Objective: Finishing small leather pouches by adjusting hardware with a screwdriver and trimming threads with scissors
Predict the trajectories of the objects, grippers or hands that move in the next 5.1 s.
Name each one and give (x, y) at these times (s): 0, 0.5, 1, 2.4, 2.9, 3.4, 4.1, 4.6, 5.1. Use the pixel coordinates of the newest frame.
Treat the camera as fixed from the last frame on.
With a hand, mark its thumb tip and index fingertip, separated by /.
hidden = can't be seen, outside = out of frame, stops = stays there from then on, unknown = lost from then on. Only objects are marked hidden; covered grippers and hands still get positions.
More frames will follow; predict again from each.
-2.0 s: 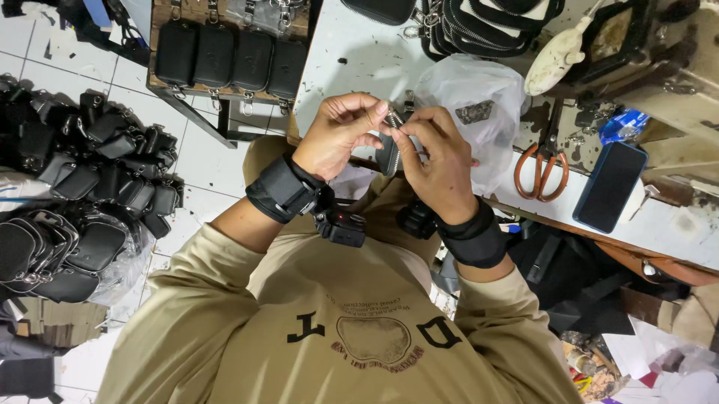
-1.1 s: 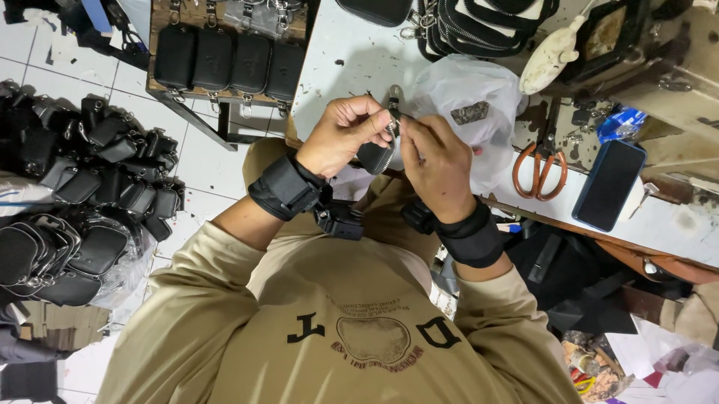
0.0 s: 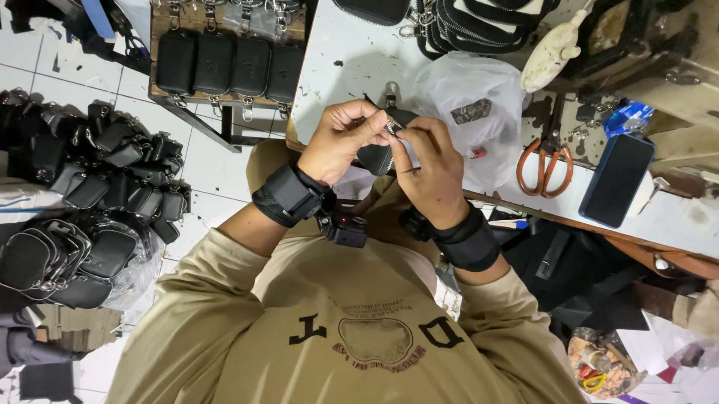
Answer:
black leather zipper pouch: (380, 148) (387, 148) (388, 149) (360, 168) (354, 171) (357, 181) (361, 125) (387, 141) (389, 134)
red-handled screwdriver: (476, 151) hidden hidden hidden (510, 193) (535, 170) (509, 193) (526, 193) (509, 192)
left hand: (386, 114)/(389, 126) (394, 117)/(395, 127) (395, 120)/(394, 132) (384, 124)/(385, 134) (380, 132)/(380, 142) (387, 141)/(386, 143) (376, 63)/(356, 89) (407, 125)/(405, 105) (397, 158)/(396, 112)
right hand: (393, 136)/(399, 132) (399, 135)/(399, 134) (400, 135)/(398, 137) (432, 151)/(409, 129) (414, 156)/(400, 139) (388, 155)/(403, 153) (369, 171)/(398, 184) (392, 161)/(415, 167) (386, 177)/(404, 179)

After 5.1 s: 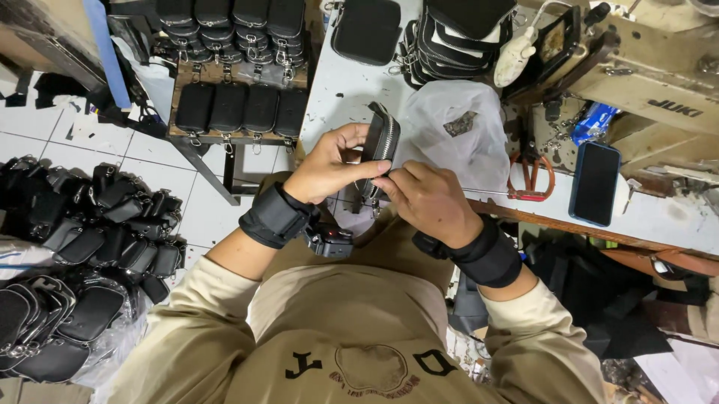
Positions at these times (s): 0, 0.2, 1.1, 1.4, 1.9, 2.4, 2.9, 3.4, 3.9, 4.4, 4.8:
black leather zipper pouch: (380, 148) (373, 139) (361, 129) (358, 121) (354, 118) (345, 113) (346, 123) (345, 114) (342, 117) (338, 116) (346, 117)
red-handled screwdriver: (490, 192) (500, 194) (472, 182) (450, 190) hidden hidden hidden hidden hidden (458, 195) hidden
left hand: (388, 166)/(384, 132) (382, 153)/(378, 123) (363, 112)/(372, 127) (359, 105)/(365, 115) (347, 100)/(359, 111) (329, 96)/(361, 99) (316, 111)/(379, 107) (324, 102)/(363, 102) (333, 103)/(344, 103) (330, 98)/(338, 109) (337, 99)/(350, 113)
right hand: (380, 184)/(396, 186) (373, 191)/(396, 195) (393, 171)/(403, 164) (370, 188)/(376, 179) (370, 171)/(403, 188) (383, 179)/(378, 163) (388, 185)/(388, 188) (377, 183)/(381, 189) (378, 182)/(376, 180) (491, 166)/(469, 177) (517, 162)/(508, 155)

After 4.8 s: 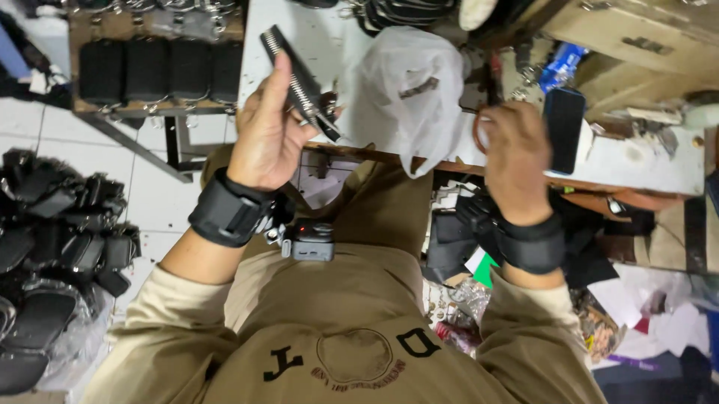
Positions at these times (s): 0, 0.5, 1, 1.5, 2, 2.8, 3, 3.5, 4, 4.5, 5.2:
black leather zipper pouch: (300, 83) (295, 80) (279, 80) (290, 85) (294, 85) (287, 79) (296, 82) (305, 82) (309, 82) (315, 84) (313, 94)
red-handled screwdriver: hidden hidden hidden hidden hidden hidden hidden hidden hidden (506, 102) (481, 142)
orange-handled scissors: (492, 107) (489, 103) (490, 169) (388, 190) (383, 188) (501, 142) (502, 125) (502, 109) stops
left hand: (286, 61)/(305, 77) (279, 54)/(302, 70) (268, 49)/(278, 70) (277, 60)/(285, 76) (284, 61)/(292, 76) (280, 55)/(289, 66) (289, 59)/(300, 76) (296, 62)/(315, 67) (296, 60)/(311, 75) (302, 62)/(317, 76) (306, 71)/(309, 90)
right hand: (494, 122)/(484, 114) (483, 135)/(503, 104) (476, 179)/(482, 154) (393, 207)/(377, 196) (384, 207)/(368, 189) (495, 158)/(505, 135) (494, 142)/(511, 118) (466, 127)/(444, 116) (455, 120)/(452, 124) (535, 76)/(524, 84) (397, 127)/(389, 113)

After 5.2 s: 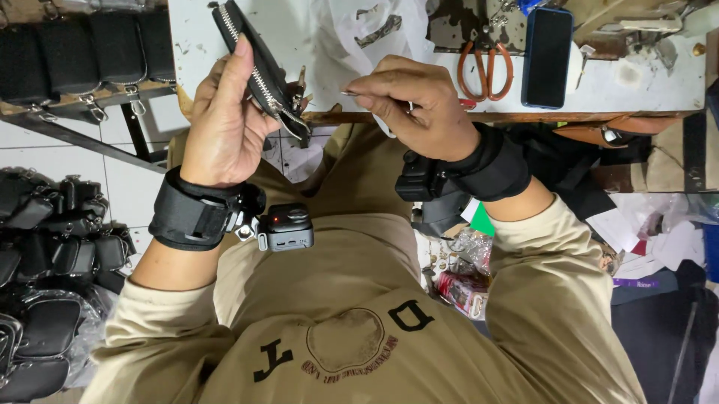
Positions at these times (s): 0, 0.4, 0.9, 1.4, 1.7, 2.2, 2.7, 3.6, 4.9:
black leather zipper pouch: (258, 72) (258, 75) (278, 88) (286, 90) (283, 93) (282, 80) (254, 18) (219, 49) (294, 92)
red-handled screwdriver: (458, 103) (443, 102) (429, 112) (431, 109) (433, 109) (436, 96) (447, 94) (472, 64) hidden
left hand: (243, 45)/(253, 67) (245, 47)/(269, 56) (262, 56)/(272, 63) (280, 64)/(275, 70) (278, 66)/(272, 71) (283, 52)/(295, 69) outside (206, 22)/(218, 27) (298, 139)/(288, 75)
right hand: (361, 99)/(348, 84) (340, 120)/(320, 112) (317, 120)/(304, 119) (316, 122)/(308, 124) (317, 120)/(309, 125) (298, 108)/(341, 111) (318, 116)/(350, 120) (354, 73)/(371, 82) (325, 87)/(321, 58)

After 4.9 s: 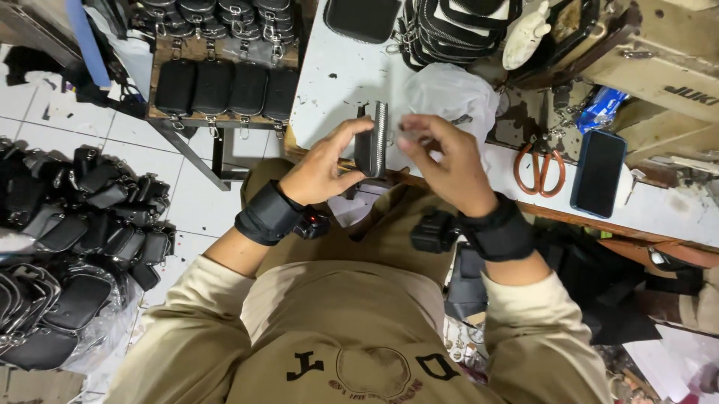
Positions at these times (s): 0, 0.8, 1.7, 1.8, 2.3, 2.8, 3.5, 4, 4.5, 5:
black leather zipper pouch: (372, 140) (367, 153) (362, 153) (366, 156) (369, 131) (361, 134) (368, 154) (360, 157) (362, 162) (370, 163)
left hand: (363, 178)/(373, 127) (379, 128)/(379, 119) (371, 125)/(364, 133) (373, 129)/(365, 139) (355, 93)/(352, 97) (360, 96)/(360, 104) (375, 128)/(379, 121) (373, 132)/(378, 125) (373, 131)/(379, 127) (377, 131)/(383, 132)
right hand: (400, 142)/(403, 120) (373, 129)/(376, 114) (377, 126)/(373, 119) (377, 126)/(378, 129) (412, 114)/(412, 114) (400, 142)/(409, 141) (393, 128)/(398, 115) (378, 120)/(373, 108) (381, 126)/(373, 116) (394, 131)/(385, 129)

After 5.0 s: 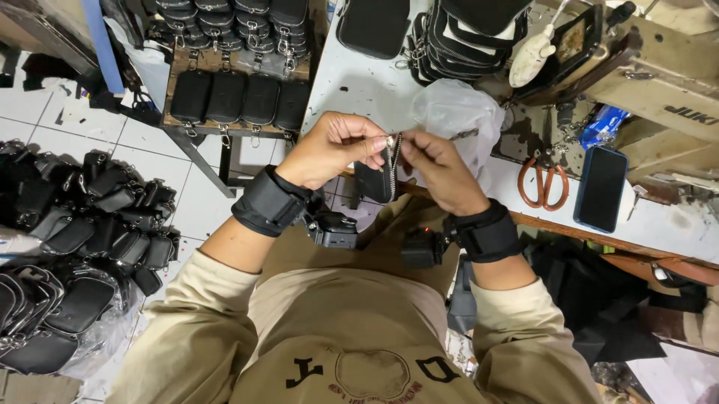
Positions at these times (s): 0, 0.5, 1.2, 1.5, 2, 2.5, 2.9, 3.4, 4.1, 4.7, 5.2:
black leather zipper pouch: (379, 174) (387, 183) (387, 179) (389, 178) (390, 162) (398, 165) stops
left hand: (386, 143)/(392, 144) (387, 154)/(389, 157) (388, 160)/(387, 166) (387, 161)/(386, 166) (379, 135)/(381, 142) (380, 138)/(382, 149) (386, 142)/(387, 148) (391, 153)/(393, 152) (391, 154)/(392, 153) (396, 152)/(397, 156) (399, 152)/(401, 157)
right hand: (402, 144)/(393, 142) (396, 158)/(401, 161) (393, 170)/(398, 174) (392, 167)/(395, 169) (383, 157)/(398, 141) (389, 155)/(394, 145) (390, 156)/(395, 146) (389, 159)/(396, 153) (395, 159)/(400, 168) (400, 158)/(402, 162) (401, 159)/(402, 155)

